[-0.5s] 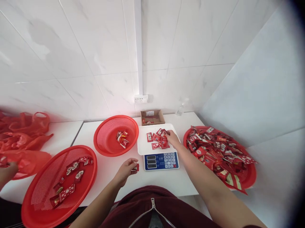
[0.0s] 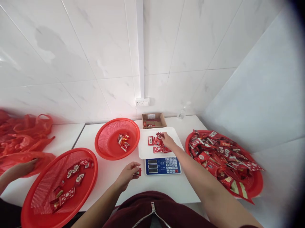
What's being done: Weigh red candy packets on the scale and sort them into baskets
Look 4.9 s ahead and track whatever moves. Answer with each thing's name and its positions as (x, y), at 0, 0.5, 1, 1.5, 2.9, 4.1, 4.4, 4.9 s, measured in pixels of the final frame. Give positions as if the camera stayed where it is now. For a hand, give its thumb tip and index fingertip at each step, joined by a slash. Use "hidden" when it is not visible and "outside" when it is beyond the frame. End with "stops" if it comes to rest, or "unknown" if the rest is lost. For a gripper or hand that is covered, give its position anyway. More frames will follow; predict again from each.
dark red candy packet: (160, 136) (157, 173) (156, 181) (183, 194) (162, 187) (171, 142) (176, 148) (170, 138)
bunch of red candy packets: (138, 172) (151, 172) (151, 175) (177, 188) (156, 183) (143, 164) stops
left hand: (142, 167)/(140, 166) (153, 170)/(153, 169) (155, 176)/(155, 168) (187, 193)/(178, 170) (159, 177)/(157, 178) (143, 158)/(143, 161) stops
right hand: (162, 136)/(160, 135) (158, 171)/(157, 173) (155, 171)/(155, 173) (180, 181)/(181, 190) (156, 190)/(155, 177) (169, 143)/(170, 140) (176, 150)/(176, 147) (172, 139)/(171, 137)

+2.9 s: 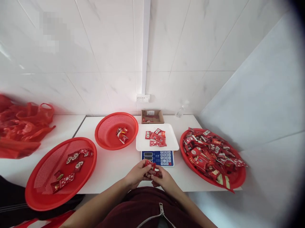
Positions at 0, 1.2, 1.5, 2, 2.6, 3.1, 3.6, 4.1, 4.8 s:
dark red candy packet: (155, 174) (167, 137) (171, 142) (167, 133) (162, 132) (153, 163) hidden hidden hidden
bunch of red candy packets: (150, 170) (140, 154) (139, 156) (139, 154) (138, 155) (148, 164) (144, 162) stops
left hand: (153, 164)/(152, 165) (140, 148)/(140, 151) (141, 148)/(141, 152) (139, 149)/(139, 152) (139, 151)/(138, 153) (155, 158)/(152, 159) (148, 157)/(146, 157) stops
right hand: (150, 175)/(150, 166) (165, 137)/(166, 135) (171, 144)/(172, 142) (168, 134)/(167, 132) (166, 135)/(162, 131) (158, 162)/(156, 159) (199, 161)/(206, 158) (221, 159)/(226, 155) (210, 160)/(212, 163)

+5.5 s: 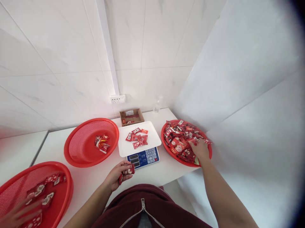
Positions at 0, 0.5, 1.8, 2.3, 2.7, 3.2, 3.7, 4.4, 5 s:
bunch of red candy packets: (127, 171) (128, 173) (129, 169) (122, 173) (120, 173) (122, 174) (122, 173) (122, 172) (135, 163)
left hand: (131, 166)/(129, 164) (132, 168)/(130, 165) (131, 161)/(133, 161) (125, 160)/(124, 164) (122, 160)/(121, 167) (123, 162)/(122, 167) (124, 162)/(123, 166) (123, 160)/(123, 165) (139, 163)/(137, 153)
right hand: (192, 142)/(197, 139) (170, 142)/(171, 144) (132, 163)/(129, 156) (148, 142)/(148, 138) (148, 137)/(148, 134) (141, 146)/(138, 145) (132, 141)/(128, 142) (145, 138)/(141, 135) (135, 154)/(128, 161)

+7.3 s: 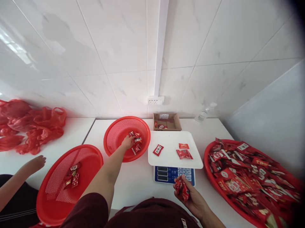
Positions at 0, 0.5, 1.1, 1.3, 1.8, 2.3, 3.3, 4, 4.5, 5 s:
small orange-red candy packet: (184, 146) (184, 146) (187, 148) (177, 144) (154, 140) hidden hidden hidden hidden hidden
red candy packet: (184, 154) (184, 154) (187, 156) (177, 151) (152, 143) hidden hidden hidden hidden hidden
bunch of red candy packets: (182, 188) (179, 188) (184, 193) (184, 195) (181, 192) (182, 194) (181, 199) (184, 181) (185, 158) (175, 152)
bunch of red patterned candy packets: (131, 136) (117, 143) (118, 145) stops
left hand: (134, 142)/(132, 137) (130, 141)/(125, 135) (186, 158)/(189, 153) (175, 154)/(178, 149) (149, 145)/(153, 141) (129, 152)/(126, 146) (95, 169)/(94, 156) (130, 157)/(130, 147) (161, 168)/(160, 156) (155, 170)/(154, 158)
right hand: (180, 174)/(180, 178) (178, 173)/(176, 178) (184, 179)/(181, 183) (183, 180)/(180, 185) (180, 177)/(177, 181) (180, 179)/(178, 183) (178, 184)/(177, 186) (184, 166)/(182, 168) (184, 150)/(184, 151) (185, 149)/(185, 145)

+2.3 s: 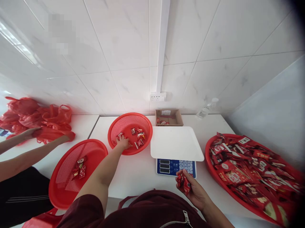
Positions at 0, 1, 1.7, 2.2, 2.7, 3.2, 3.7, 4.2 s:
bunch of red candy packets: (183, 182) (182, 186) (185, 171) (186, 151) (176, 145) stops
left hand: (132, 146)/(129, 141) (101, 161)/(99, 149) (134, 150)/(134, 141) (163, 160)/(162, 149) (157, 162)/(156, 151) (145, 162)/(146, 160) (152, 170)/(153, 169) (152, 172)/(154, 171)
right hand: (182, 169)/(180, 173) (179, 173)/(179, 176) (185, 158)/(183, 160) (186, 143)/(185, 145) (186, 143)/(187, 139) (233, 167)/(230, 161) (251, 186)/(252, 180) (252, 185)/(254, 186)

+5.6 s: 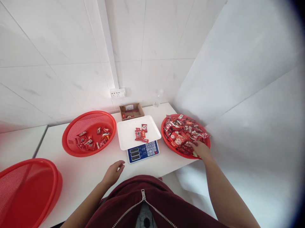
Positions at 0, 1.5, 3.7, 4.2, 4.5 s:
red plastic mesh basket: (90, 133) (90, 133) (73, 197) outside outside
red plastic mesh basket: (24, 197) (24, 197) (24, 197) (6, 145) (29, 141)
left hand: (123, 165)/(126, 164) (83, 152)/(73, 149) (43, 180)/(61, 157) (64, 155)/(66, 147) (83, 146)/(86, 139)

